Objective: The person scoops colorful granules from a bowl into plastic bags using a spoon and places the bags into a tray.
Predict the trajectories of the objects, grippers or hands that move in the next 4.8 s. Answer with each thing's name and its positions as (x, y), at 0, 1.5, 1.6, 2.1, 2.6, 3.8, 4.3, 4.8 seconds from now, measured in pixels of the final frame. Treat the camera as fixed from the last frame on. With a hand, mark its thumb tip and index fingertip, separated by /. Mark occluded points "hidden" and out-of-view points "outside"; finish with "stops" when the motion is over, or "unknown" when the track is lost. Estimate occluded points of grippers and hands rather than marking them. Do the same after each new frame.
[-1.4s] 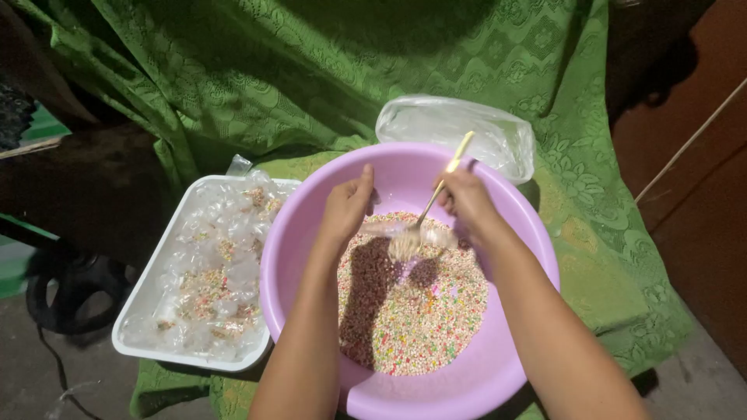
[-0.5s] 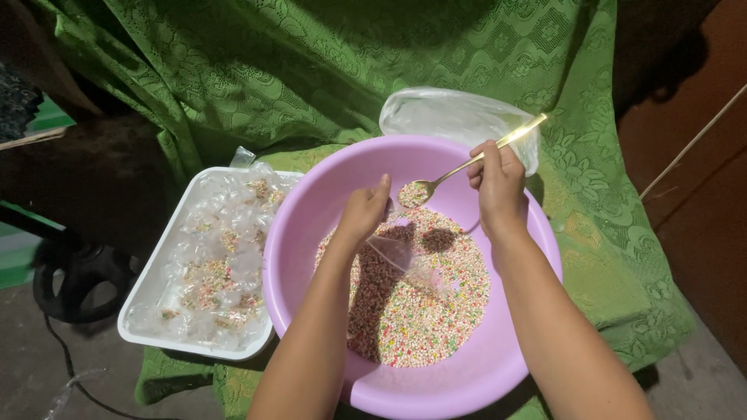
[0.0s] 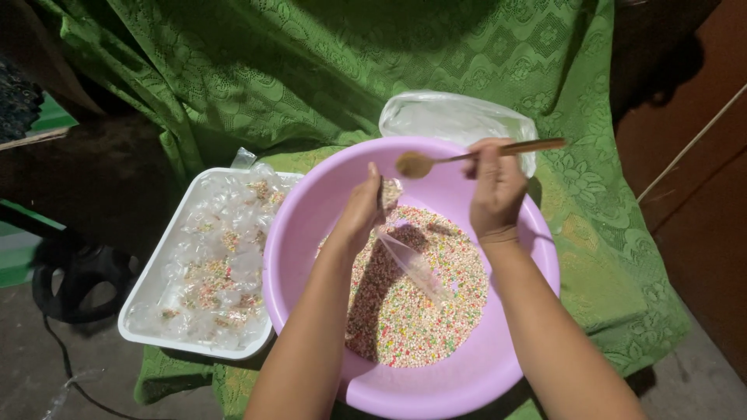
gold metal spoon: (465, 156) (419, 273) stops
small clear plastic bag: (402, 247) (408, 239) (416, 224) (428, 185) (401, 203) (409, 194) (252, 276) hidden
left hand: (375, 167)/(392, 192) (428, 193)/(430, 170) (429, 224)/(438, 218) (415, 207)/(413, 208) (401, 184)/(403, 180) (413, 194)/(409, 183) (276, 276)/(273, 274) (389, 156)/(393, 177)
right hand: (493, 147)/(468, 156) (415, 180)/(413, 178) (438, 163)/(434, 169) (482, 146)/(466, 152) (424, 208)/(419, 213) (421, 205)/(415, 201) (482, 154)/(486, 147) (404, 173)/(399, 167)

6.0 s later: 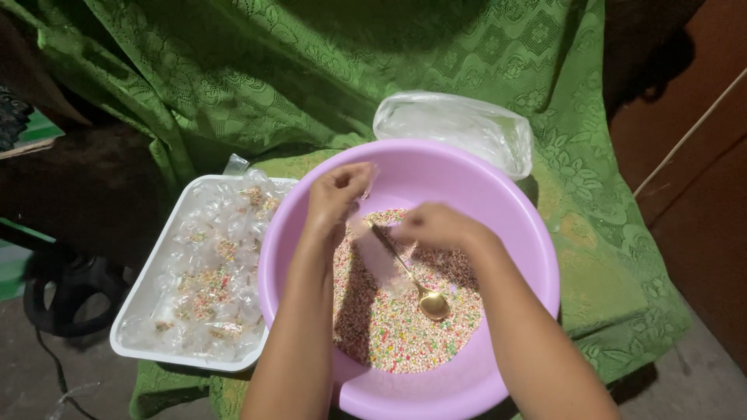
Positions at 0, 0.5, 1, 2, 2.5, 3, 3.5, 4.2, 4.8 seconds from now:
gold metal spoon: (411, 275) (425, 292) (420, 258) (422, 207) (462, 162) (460, 164) (428, 167) (418, 281) (418, 281)
small clear plastic bag: (373, 245) (366, 242) (361, 245) (366, 241) (370, 245) (372, 244) (376, 241) (380, 208) (405, 187)
left hand: (373, 172)/(369, 167) (373, 179)/(371, 172) (363, 161)/(368, 193) (354, 162)/(364, 201) (371, 176)/(373, 212) (372, 175)/(373, 214) (359, 165)/(386, 198) (365, 152)/(383, 151) (407, 213)/(400, 208)
right hand: (390, 239)/(399, 244) (384, 262)/(398, 255) (406, 236)/(415, 244) (431, 173)/(427, 184) (496, 136)/(484, 148) (491, 139)/(479, 152) (441, 152)/(429, 171) (408, 165)/(406, 182) (445, 148)/(446, 142)

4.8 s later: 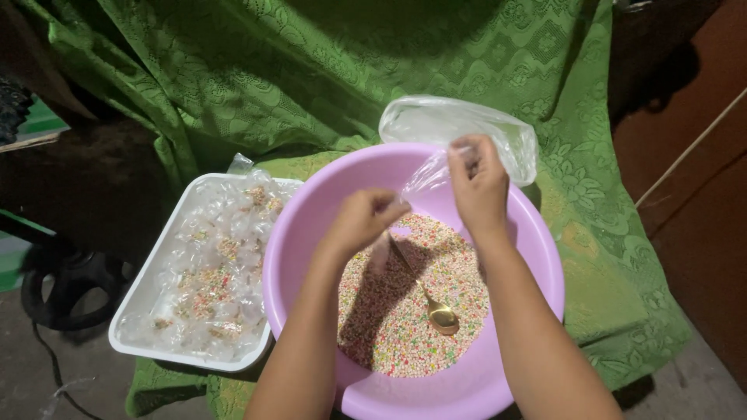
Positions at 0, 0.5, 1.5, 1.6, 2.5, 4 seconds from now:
small clear plastic bag: (411, 192) (394, 209) (391, 192) (355, 180) hidden hidden
small clear plastic bag: hidden hidden hidden hidden (410, 169) (394, 192)
left hand: (412, 219)/(405, 213) (388, 185)/(392, 180) (392, 192)/(387, 190) (359, 177)/(354, 176) (384, 169)/(389, 193) (355, 172)/(345, 166)
right hand: (452, 155)/(453, 149) (404, 223)/(395, 203) (405, 190)/(406, 187) (423, 172)/(427, 169) (417, 177)/(408, 171) (443, 223)/(439, 218)

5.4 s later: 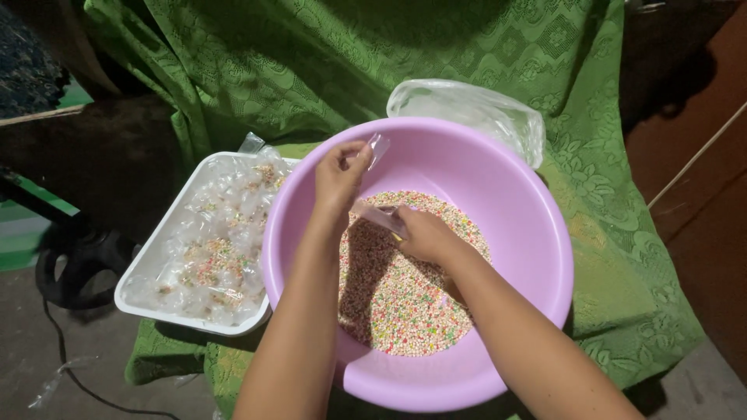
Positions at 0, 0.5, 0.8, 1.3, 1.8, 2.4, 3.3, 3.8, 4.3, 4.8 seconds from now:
gold metal spoon: (398, 238) (441, 283) (436, 250) (405, 207) (441, 166) (427, 160) (414, 216) (436, 164) (436, 177) (436, 285)
small clear plastic bag: (369, 204) (355, 225) (338, 263) (336, 263) (335, 263) (345, 265) (343, 266) (344, 271) (351, 258) (378, 186)
left hand: (368, 147)/(363, 146) (324, 144)/(336, 154) (375, 197)/(366, 209) (356, 177)/(356, 209) (353, 176)/(357, 208) (360, 181)/(369, 207) (355, 175)/(367, 209) (360, 185)/(367, 215) (350, 162)/(368, 191) (372, 96)/(387, 103)
right hand: (400, 247)/(396, 224) (411, 252)/(400, 241) (413, 221)/(407, 217) (418, 185)/(410, 198) (490, 135)/(467, 147) (457, 128)/(439, 147) (437, 169)/(425, 187) (476, 128)/(454, 145) (456, 140)/(446, 162) (414, 232)/(415, 242)

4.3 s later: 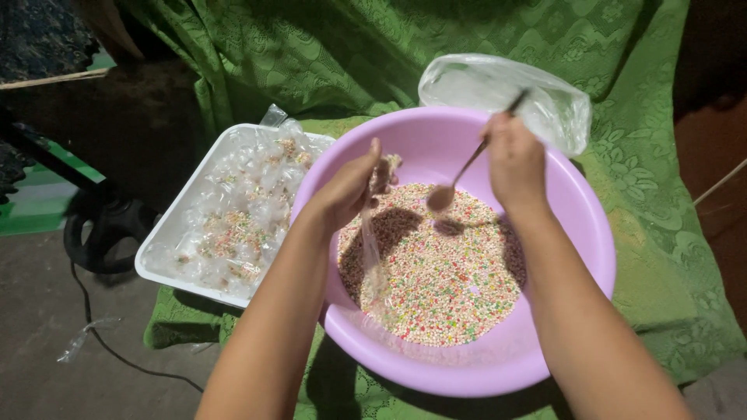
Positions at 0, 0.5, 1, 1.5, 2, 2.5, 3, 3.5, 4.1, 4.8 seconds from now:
gold metal spoon: (473, 157) (459, 273) (448, 262) stops
small clear plastic bag: (372, 239) (409, 163) (427, 162) (445, 155) (448, 160) (434, 155) (448, 143) (450, 148) (259, 246) hidden
left hand: (379, 137)/(394, 170) (412, 63)/(427, 71) (447, 93)/(455, 84) (429, 164)/(423, 157) (433, 141)/(439, 146) (430, 146)/(429, 134) (450, 147)/(445, 147) (451, 146)/(452, 160) (273, 161)/(245, 141) (390, 232)/(385, 219)
right hand: (496, 119)/(481, 143) (438, 216)/(438, 226) (436, 140)/(432, 129) (497, 144)/(490, 133) (461, 155)/(458, 148) (434, 154)/(446, 151) (461, 145)/(470, 143) (450, 154)/(452, 148) (509, 110)/(508, 103) (479, 93)/(478, 75)

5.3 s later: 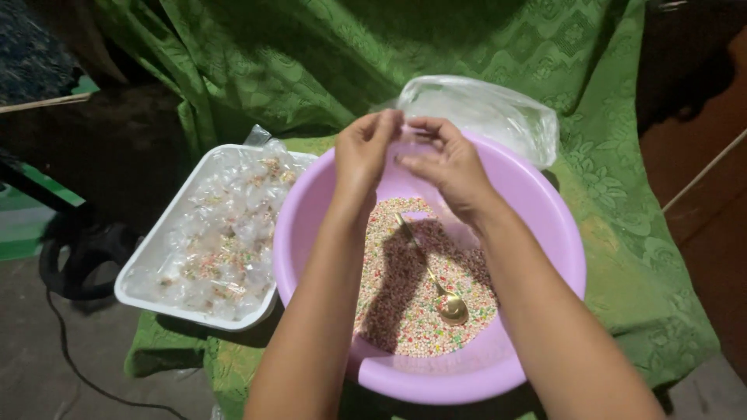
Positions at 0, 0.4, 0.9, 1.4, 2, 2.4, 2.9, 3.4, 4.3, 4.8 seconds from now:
gold metal spoon: (431, 274) (430, 271) (445, 238) (418, 207) (477, 159) (469, 154) (460, 126) (435, 228) (426, 271) (426, 271)
small clear plastic bag: (418, 152) (369, 195) (355, 159) (343, 236) (389, 192) (390, 199) (377, 243) (395, 231) (413, 181) (423, 174)
left hand: (395, 110)/(400, 113) (351, 114)/(360, 117) (341, 111)/(355, 118) (390, 160)/(382, 177) (387, 160)/(385, 203) (395, 165)/(394, 207) (372, 136)/(393, 175) (387, 129)/(406, 141) (447, 178)/(439, 143) (441, 194)/(454, 182)
right hand: (407, 164)/(414, 125) (402, 240)/(401, 222) (419, 206)/(420, 201) (429, 179)/(425, 189) (520, 131)/(506, 135) (515, 127)/(498, 134) (506, 102)/(488, 106) (423, 185)/(432, 197) (423, 125)/(438, 122) (453, 108)/(451, 93)

